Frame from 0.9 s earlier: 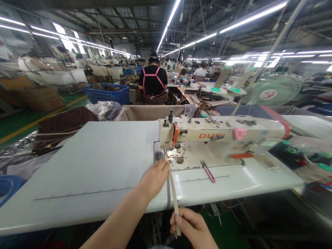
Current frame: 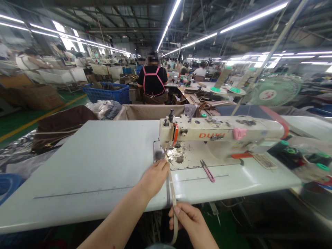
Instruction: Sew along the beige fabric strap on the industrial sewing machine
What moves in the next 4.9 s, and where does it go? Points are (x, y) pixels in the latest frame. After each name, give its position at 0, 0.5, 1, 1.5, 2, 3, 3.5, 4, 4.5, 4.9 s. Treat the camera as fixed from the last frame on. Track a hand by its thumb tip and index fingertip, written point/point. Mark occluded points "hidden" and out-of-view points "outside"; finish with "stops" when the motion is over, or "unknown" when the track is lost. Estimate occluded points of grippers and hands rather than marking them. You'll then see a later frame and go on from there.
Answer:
right hand: (174, 206)/(170, 216) (176, 205)/(172, 219) (175, 206)/(171, 220) (171, 214)/(170, 221) (174, 208)/(170, 219) (174, 206)/(171, 222) (170, 218)/(172, 225) (171, 201)/(168, 212) (172, 206)/(169, 219) (174, 205)/(171, 221)

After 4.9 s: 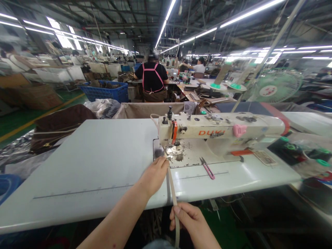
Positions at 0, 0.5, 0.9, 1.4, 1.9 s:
right hand: (174, 203)/(171, 219) (172, 209)/(172, 222) (173, 204)/(167, 203) (175, 203)/(170, 214) (175, 203)/(171, 217)

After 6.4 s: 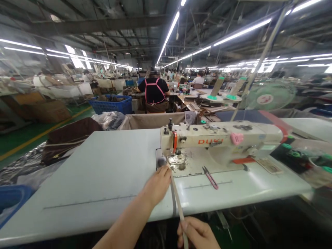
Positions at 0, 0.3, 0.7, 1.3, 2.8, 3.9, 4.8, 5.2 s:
beige fabric strap: (177, 199) (177, 202) (175, 200) (173, 199) (174, 192) (177, 204) (172, 197) (172, 197)
pink thread snips: (211, 178) (211, 178) (211, 178) (211, 178) (211, 178) (211, 178) (208, 178) (218, 160)
right hand: (181, 219)/(178, 238) (180, 221)/(179, 238) (174, 215)/(171, 218) (213, 139)/(214, 129) (170, 213)/(173, 215) (177, 216)/(177, 237) (207, 180)/(208, 176) (219, 163)/(216, 159)

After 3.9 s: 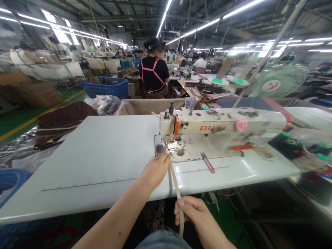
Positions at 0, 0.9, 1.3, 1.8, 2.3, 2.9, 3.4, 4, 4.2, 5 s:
beige fabric strap: (176, 185) (171, 179) (171, 179) (170, 178) (174, 176) (175, 184) (174, 181) (171, 183) (171, 183) (176, 187)
pink thread snips: (208, 163) (207, 163) (219, 146) (214, 137) stops
right hand: (177, 197)/(175, 214) (205, 164)/(207, 161) (220, 149)/(217, 145) (172, 178)/(176, 174) (173, 175)/(171, 183) (175, 196)/(173, 214) (175, 192)/(171, 196) (211, 176)/(221, 167) (215, 182)/(217, 176) (176, 217)/(177, 231)

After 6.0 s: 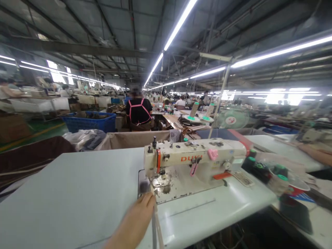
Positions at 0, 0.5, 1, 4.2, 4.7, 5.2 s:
beige fabric strap: (158, 227) (159, 227) (161, 237) (160, 237) (160, 235) (160, 234)
left hand: (144, 208)/(155, 203) (146, 206)/(155, 202) (152, 203)/(155, 199) stops

